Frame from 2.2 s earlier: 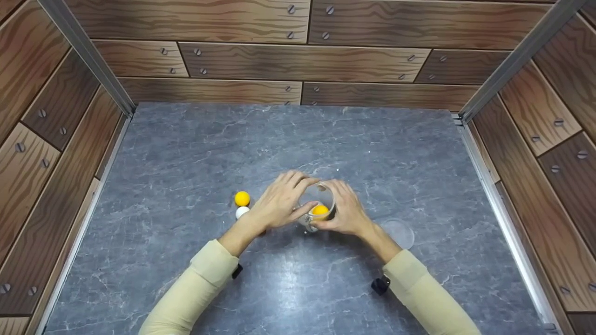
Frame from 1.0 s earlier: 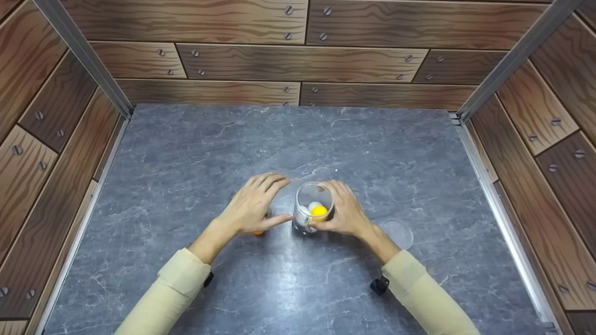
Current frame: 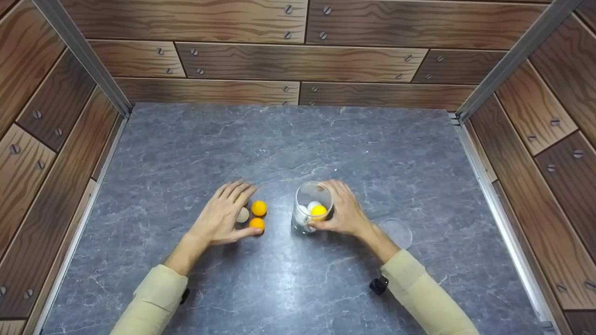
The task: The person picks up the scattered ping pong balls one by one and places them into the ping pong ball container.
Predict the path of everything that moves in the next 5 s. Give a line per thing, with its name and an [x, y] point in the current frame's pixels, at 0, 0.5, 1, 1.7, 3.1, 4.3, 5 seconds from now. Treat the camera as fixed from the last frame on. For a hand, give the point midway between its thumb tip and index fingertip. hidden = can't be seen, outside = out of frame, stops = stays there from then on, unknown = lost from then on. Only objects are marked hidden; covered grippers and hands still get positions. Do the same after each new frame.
white ping pong ball: [243, 215] [243, 215] [243, 215] [243, 215] [240, 215] [247, 205] [265, 197]
left hand: [268, 212] [260, 222] [256, 223] [255, 218] [253, 217] [260, 208] [277, 201]

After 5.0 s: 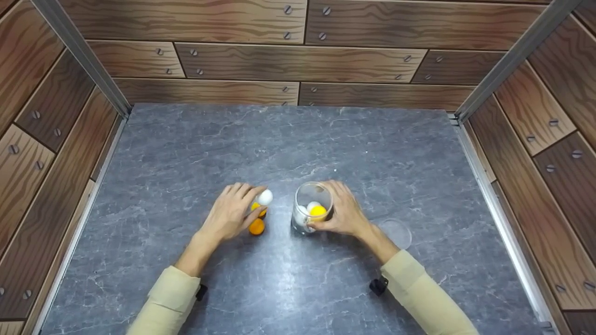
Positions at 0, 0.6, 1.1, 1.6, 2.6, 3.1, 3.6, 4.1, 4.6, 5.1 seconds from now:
white ping pong ball: [264, 197] [279, 191] [293, 189] [307, 190] [312, 191] [313, 193] [307, 201] stops
left hand: [276, 201] [290, 195] [302, 193] [317, 192] [323, 194] [322, 195] [321, 195] [319, 196] [312, 196] [299, 198]

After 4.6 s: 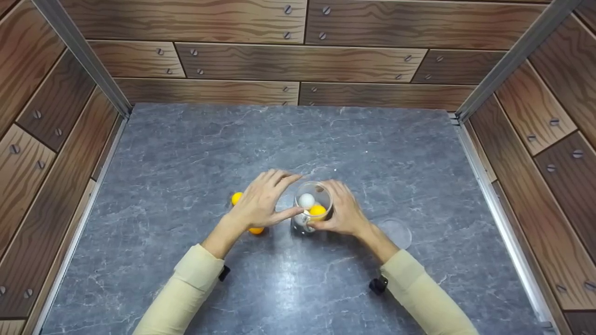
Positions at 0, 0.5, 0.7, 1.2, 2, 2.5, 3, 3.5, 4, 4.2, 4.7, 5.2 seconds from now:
left hand: [312, 196] [299, 197] [294, 198] [280, 199] [262, 201] [258, 203] [257, 203] stops

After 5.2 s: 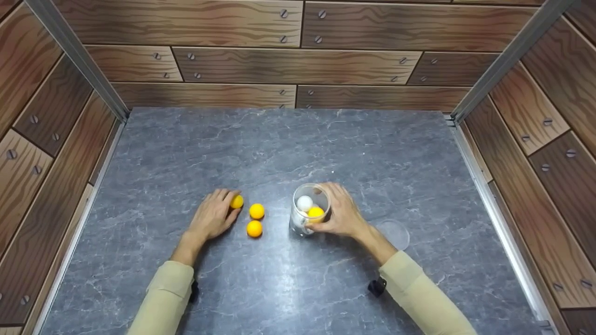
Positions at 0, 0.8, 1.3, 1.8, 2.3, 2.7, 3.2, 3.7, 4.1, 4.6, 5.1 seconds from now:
yellow-orange ping pong ball: [237, 202] [236, 198] [240, 194] [252, 192] [263, 194] [271, 194] [282, 191] [292, 194] [300, 196] [307, 195] [305, 216]
left hand: [251, 204] [251, 200] [255, 197] [266, 196] [277, 197] [285, 197] [295, 194] [305, 197] [314, 199] [320, 199] [320, 199]

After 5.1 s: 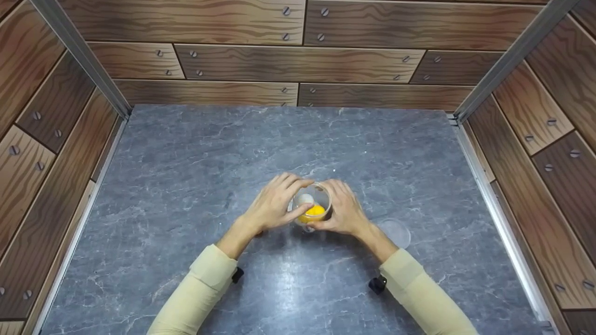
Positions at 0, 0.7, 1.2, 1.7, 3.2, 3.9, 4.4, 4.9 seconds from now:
left hand: [322, 197] [317, 202] [308, 202] [293, 205] [270, 222] [271, 227] stops

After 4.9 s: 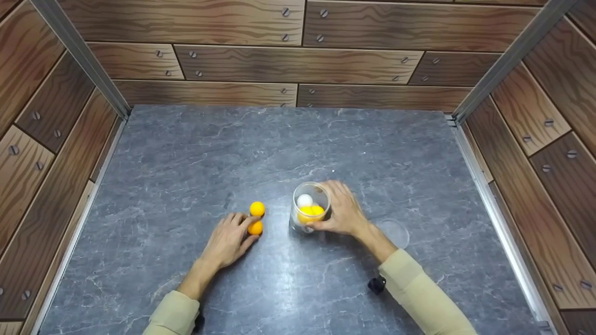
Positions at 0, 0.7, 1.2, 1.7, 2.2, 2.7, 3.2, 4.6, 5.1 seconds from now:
orange ping pong ball: [255, 227] [252, 222] [255, 217] [260, 212] [268, 207] [280, 198] [290, 193] [310, 191] [315, 193]
left hand: [269, 230] [266, 225] [268, 221] [274, 215] [281, 210] [293, 203] [302, 197] [321, 195] [326, 196]

